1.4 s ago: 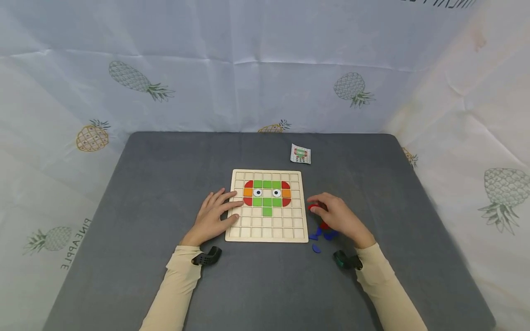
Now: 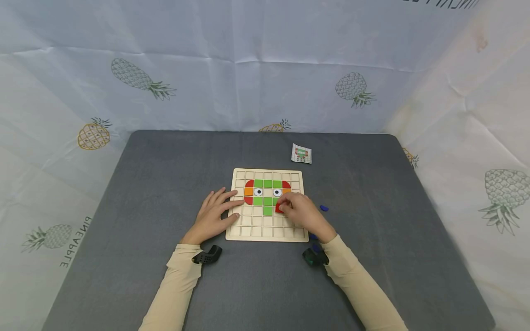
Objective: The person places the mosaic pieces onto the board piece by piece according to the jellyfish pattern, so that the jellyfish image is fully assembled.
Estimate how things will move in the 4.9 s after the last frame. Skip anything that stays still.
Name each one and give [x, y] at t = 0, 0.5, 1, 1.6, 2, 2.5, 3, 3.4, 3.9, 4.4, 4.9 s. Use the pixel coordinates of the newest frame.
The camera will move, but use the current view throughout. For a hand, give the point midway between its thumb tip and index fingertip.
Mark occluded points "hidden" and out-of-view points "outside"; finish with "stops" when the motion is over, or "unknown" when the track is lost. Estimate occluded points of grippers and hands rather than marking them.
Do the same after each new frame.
right hand: [278, 207] [276, 211] [276, 213] [301, 200] [324, 210] [325, 225] [321, 221] stops

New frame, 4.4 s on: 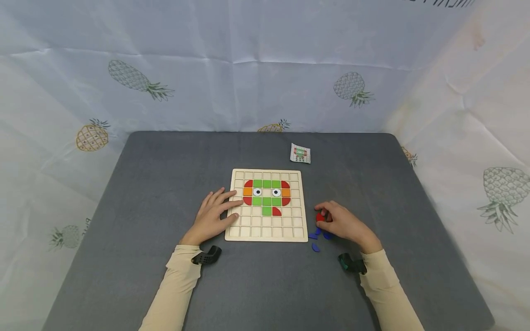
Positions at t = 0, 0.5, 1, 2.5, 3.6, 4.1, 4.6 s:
red quarter-circle piece: [320, 218] [319, 217] [318, 215] [256, 210] stops
right hand: [317, 219] [318, 219] [318, 217] [254, 215] [255, 215] [255, 217] [263, 210]

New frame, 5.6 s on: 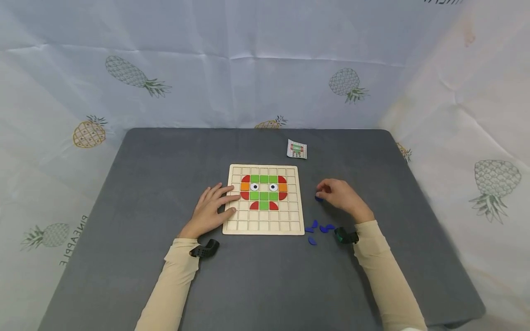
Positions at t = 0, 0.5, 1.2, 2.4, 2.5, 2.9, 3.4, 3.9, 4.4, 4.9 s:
blue semicircle piece: [319, 198] [317, 202] [310, 191] [290, 194] [287, 195] [279, 205] [277, 207] stops
left hand: [236, 204] [238, 210] [239, 216] unknown
right hand: [318, 194] [317, 201] [310, 190] [287, 193] [284, 195] [276, 203] [275, 208] [279, 198] [307, 196] [326, 214]

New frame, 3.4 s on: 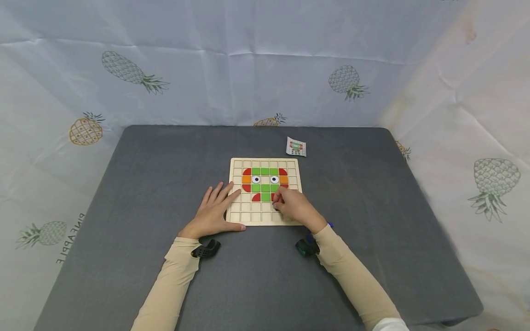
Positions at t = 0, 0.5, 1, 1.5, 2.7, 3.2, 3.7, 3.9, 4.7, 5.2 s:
blue semicircle piece: [329, 225] [329, 225] [329, 225] [329, 225] [327, 209] [310, 193] [279, 208] [277, 213] stops
right hand: [274, 206] [278, 196] [306, 194] [325, 213] [327, 211] [309, 195] [279, 210] [275, 213] [274, 215] [296, 200]

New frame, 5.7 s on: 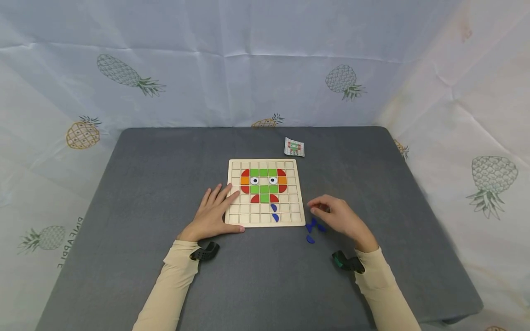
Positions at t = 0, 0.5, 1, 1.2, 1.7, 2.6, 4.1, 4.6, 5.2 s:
blue semicircle piece: [313, 222] [314, 223] [313, 217] [312, 211] [302, 188] [284, 178] [264, 207] stops
right hand: [311, 210] [313, 228] [313, 221] [312, 214] [300, 192] [282, 178] [265, 210] [273, 203] [302, 201]

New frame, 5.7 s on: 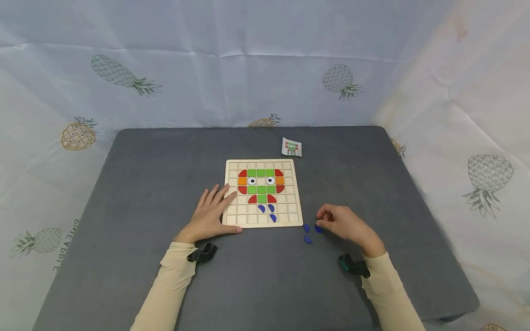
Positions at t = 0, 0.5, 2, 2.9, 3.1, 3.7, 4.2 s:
blue semicircle piece: [319, 229] [317, 225] [290, 195] [267, 210] [265, 212] [262, 218] [263, 218]
right hand: [319, 224] [316, 231] [291, 198] [264, 207] [262, 211] [260, 217] [267, 215]

